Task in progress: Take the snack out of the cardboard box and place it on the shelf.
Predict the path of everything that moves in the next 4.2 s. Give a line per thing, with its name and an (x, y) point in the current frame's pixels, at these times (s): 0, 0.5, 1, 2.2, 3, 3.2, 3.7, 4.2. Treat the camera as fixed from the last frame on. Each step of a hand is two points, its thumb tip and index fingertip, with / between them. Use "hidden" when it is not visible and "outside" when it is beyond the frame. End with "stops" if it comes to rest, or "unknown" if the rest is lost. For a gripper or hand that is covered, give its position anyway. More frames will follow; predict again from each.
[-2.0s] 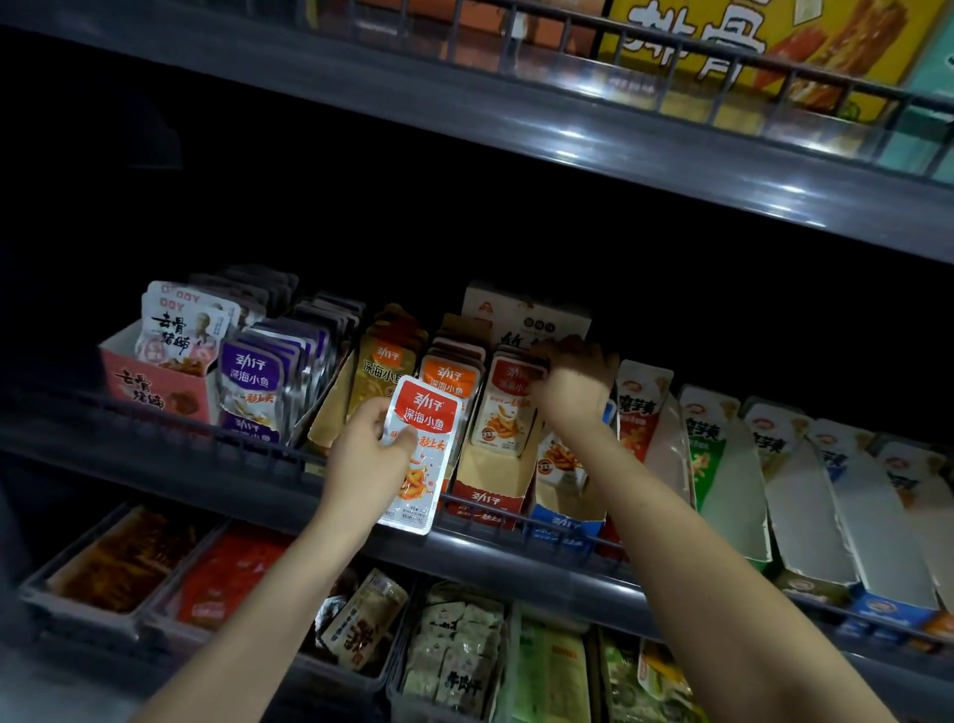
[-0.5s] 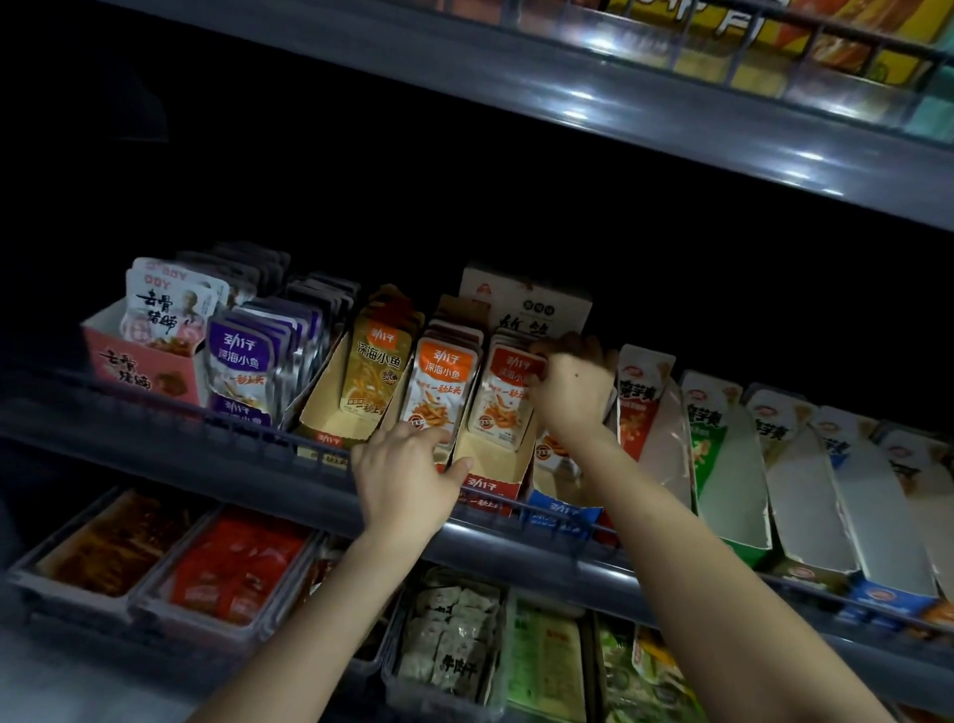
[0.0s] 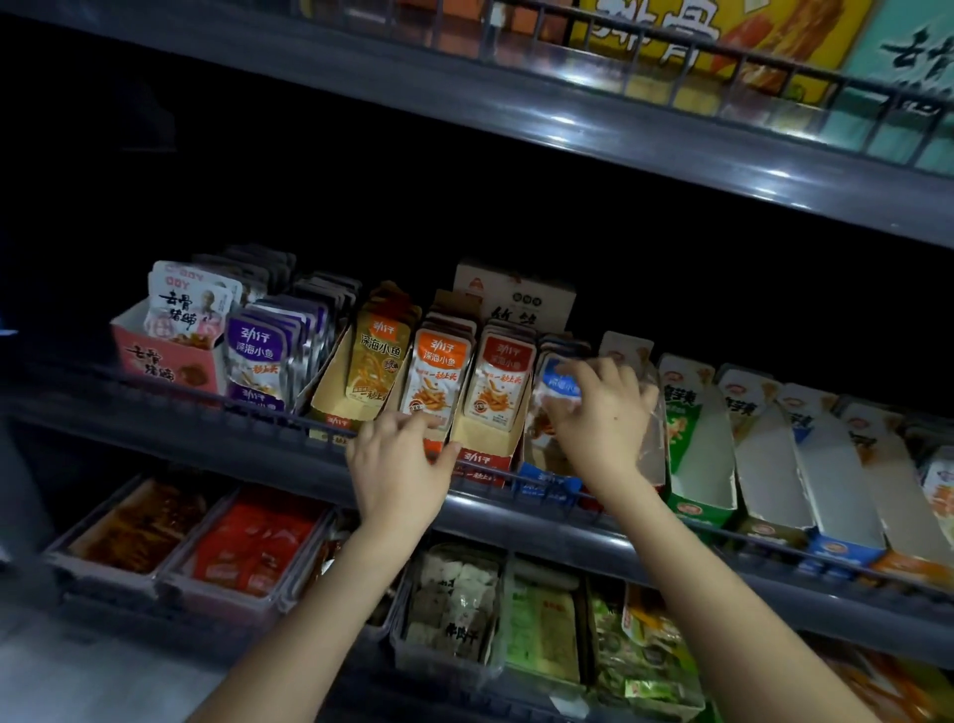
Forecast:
left hand: (456, 432)/(434, 410) outside outside outside outside outside outside outside
right hand: (553, 403)/(568, 376) outside outside outside outside outside outside outside

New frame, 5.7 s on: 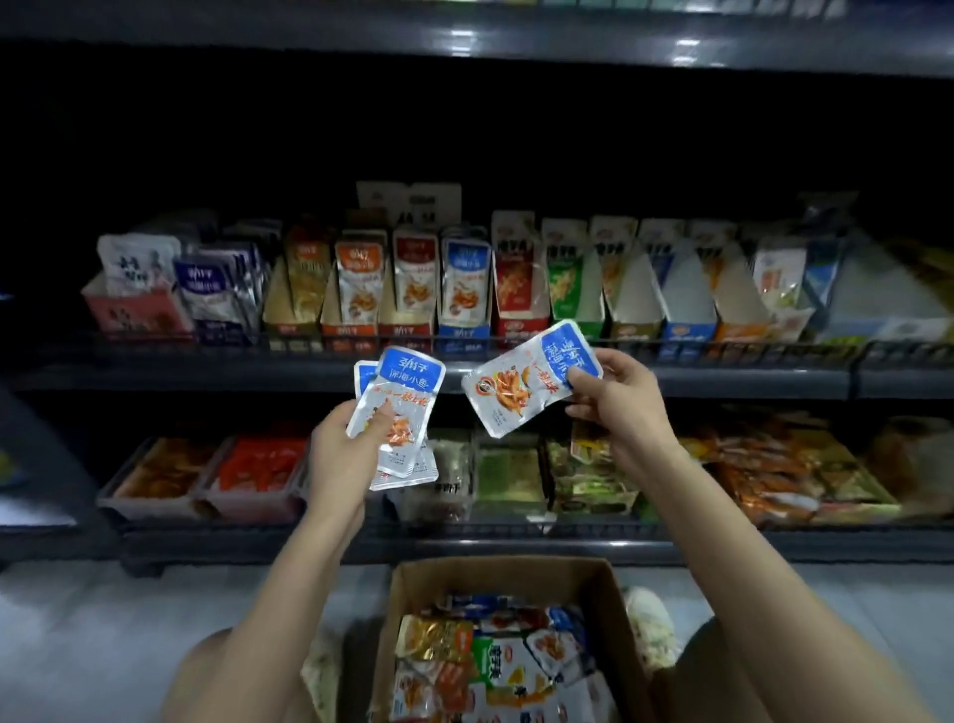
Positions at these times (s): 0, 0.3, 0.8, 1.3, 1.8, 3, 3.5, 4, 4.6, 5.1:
blue and white snack packet: (373, 402) (355, 327) (344, 289) (347, 297) (450, 334) hidden hidden hidden hidden hidden
blue and white snack packet: (396, 410) (380, 331) (366, 293) (368, 300) (420, 327) (464, 282) (462, 288) (462, 287) (462, 287) hidden
blue and white snack packet: (529, 379) (508, 269) (463, 280) (464, 284) (456, 256) hidden hidden hidden hidden hidden
left hand: (390, 407)/(396, 405) (372, 326)/(374, 326) (356, 283)/(358, 284) (359, 289)/(361, 288) (430, 333)/(429, 304) (401, 309)/(369, 301) (405, 314)/(376, 308) (404, 314)/(371, 303) (392, 581)/(380, 565) (404, 668)/(370, 633)
right hand: (567, 372)/(570, 360) (542, 256)/(547, 243) (476, 250)/(478, 237) (476, 258)/(483, 231) (433, 298)/(429, 281) (476, 268)/(473, 245) (472, 266)/(472, 238) (489, 272)/(490, 241) (549, 533)/(551, 528) (553, 688)/(557, 693)

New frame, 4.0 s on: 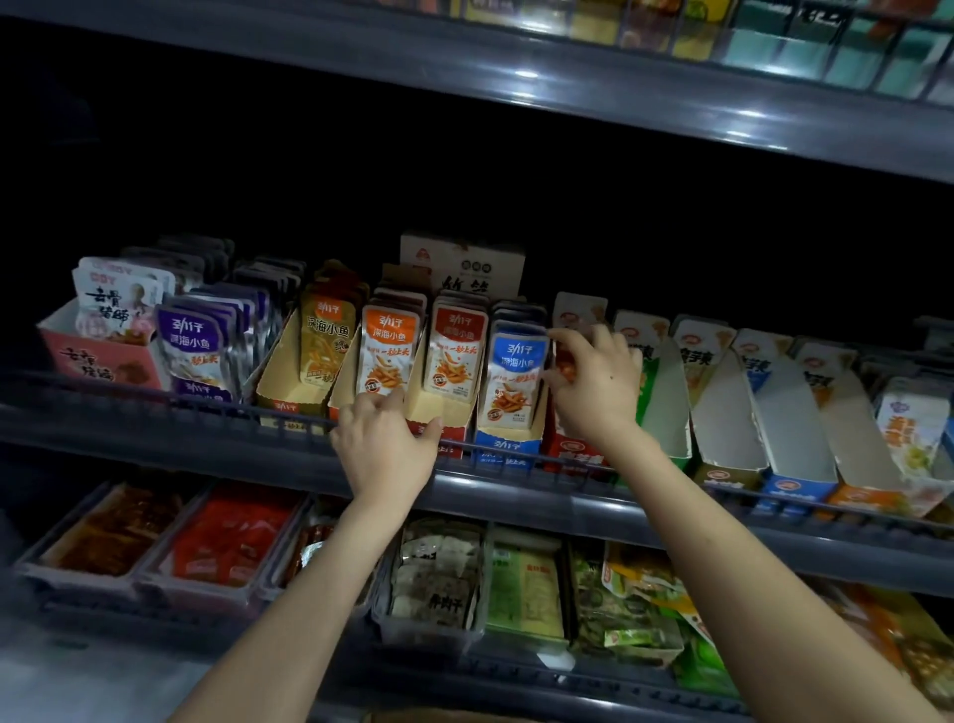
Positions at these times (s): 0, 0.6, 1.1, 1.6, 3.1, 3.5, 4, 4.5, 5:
left hand: (436, 412)/(396, 388) outside outside outside outside outside outside outside outside
right hand: (548, 369)/(555, 331) outside outside outside outside outside outside outside outside

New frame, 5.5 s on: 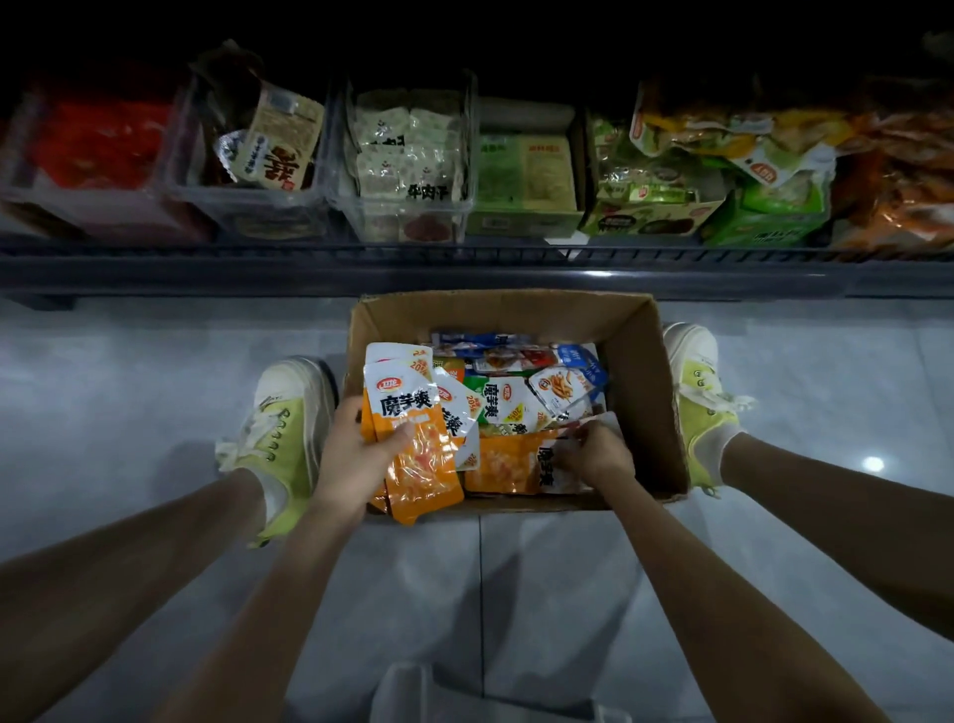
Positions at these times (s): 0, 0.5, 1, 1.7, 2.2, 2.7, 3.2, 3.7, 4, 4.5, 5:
orange and white snack packet: (411, 435) (412, 436) (298, 270) hidden hidden outside hidden hidden hidden outside outside
orange and white snack packet: (522, 462) (546, 389) (706, 206) hidden hidden outside outside hidden hidden hidden hidden
left hand: (415, 421)/(390, 397) (416, 407)/(385, 382) (314, 221)/(240, 143) unknown
right hand: (556, 447)/(568, 447) (580, 358)/(577, 363) (833, 2)/(786, 44) unknown

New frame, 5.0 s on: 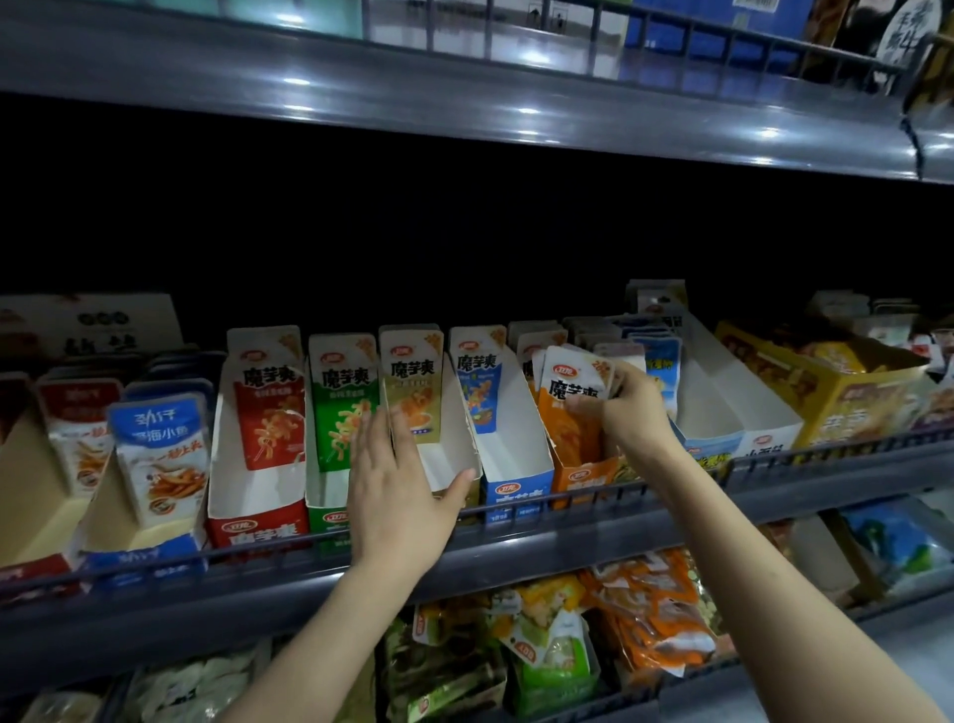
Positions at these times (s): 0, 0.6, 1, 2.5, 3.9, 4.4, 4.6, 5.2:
orange and white snack packet: (574, 405) (568, 406) (563, 397) (551, 398) stops
left hand: (471, 455)/(387, 391) (468, 459)/(410, 417) (464, 465)/(410, 447) outside outside outside outside outside
right hand: (568, 396)/(578, 371) (561, 398)/(579, 361) (564, 387)/(583, 353) outside outside outside outside outside

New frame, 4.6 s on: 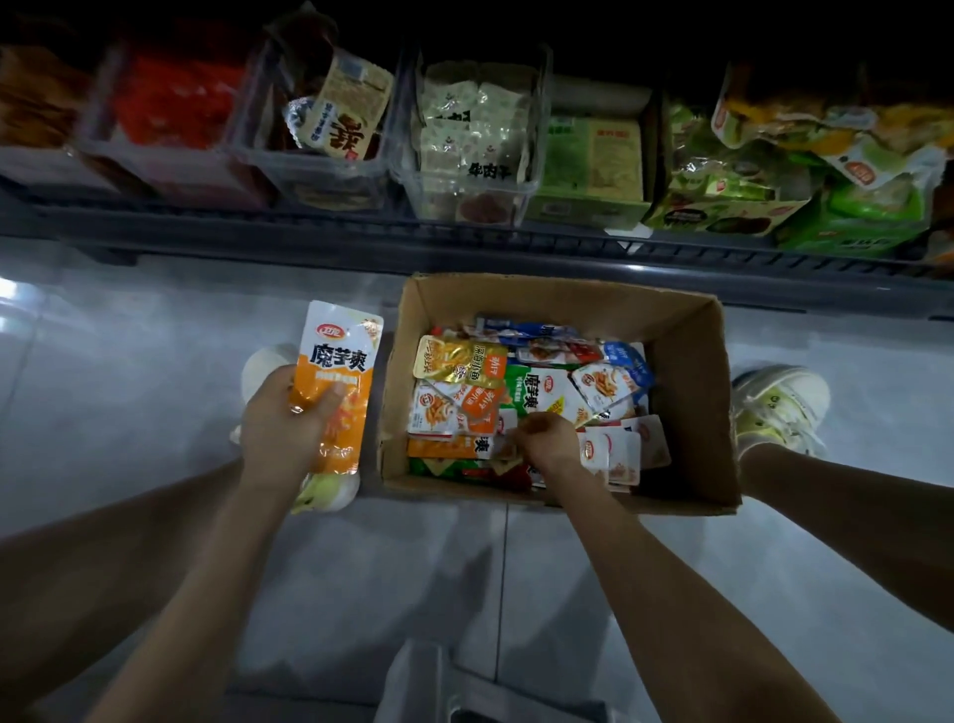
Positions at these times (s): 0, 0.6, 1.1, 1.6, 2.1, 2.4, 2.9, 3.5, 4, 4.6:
orange and white snack packet: (332, 388) (378, 374) (447, 419) (339, 371) (362, 363) hidden hidden hidden hidden hidden
orange and white snack packet: (462, 444) (562, 427) (467, 458) (374, 395) (394, 389) (417, 387) (651, 346) hidden hidden hidden
gold and white snack packet: hidden hidden hidden (527, 436) (542, 430) (607, 417) (731, 397) hidden hidden outside
left hand: (344, 378)/(327, 376) (377, 368)/(372, 355) (470, 439)/(463, 426) (370, 369)/(362, 369) (394, 364)/(384, 366) (416, 360)/(407, 362) (634, 292)/(628, 302) unknown
right hand: (504, 428)/(517, 424) (603, 390)/(601, 385) (507, 403)/(504, 392) (575, 412)/(593, 405) (574, 394)/(587, 402) (652, 390)/(666, 401) (852, 279)/(904, 301) outside unknown

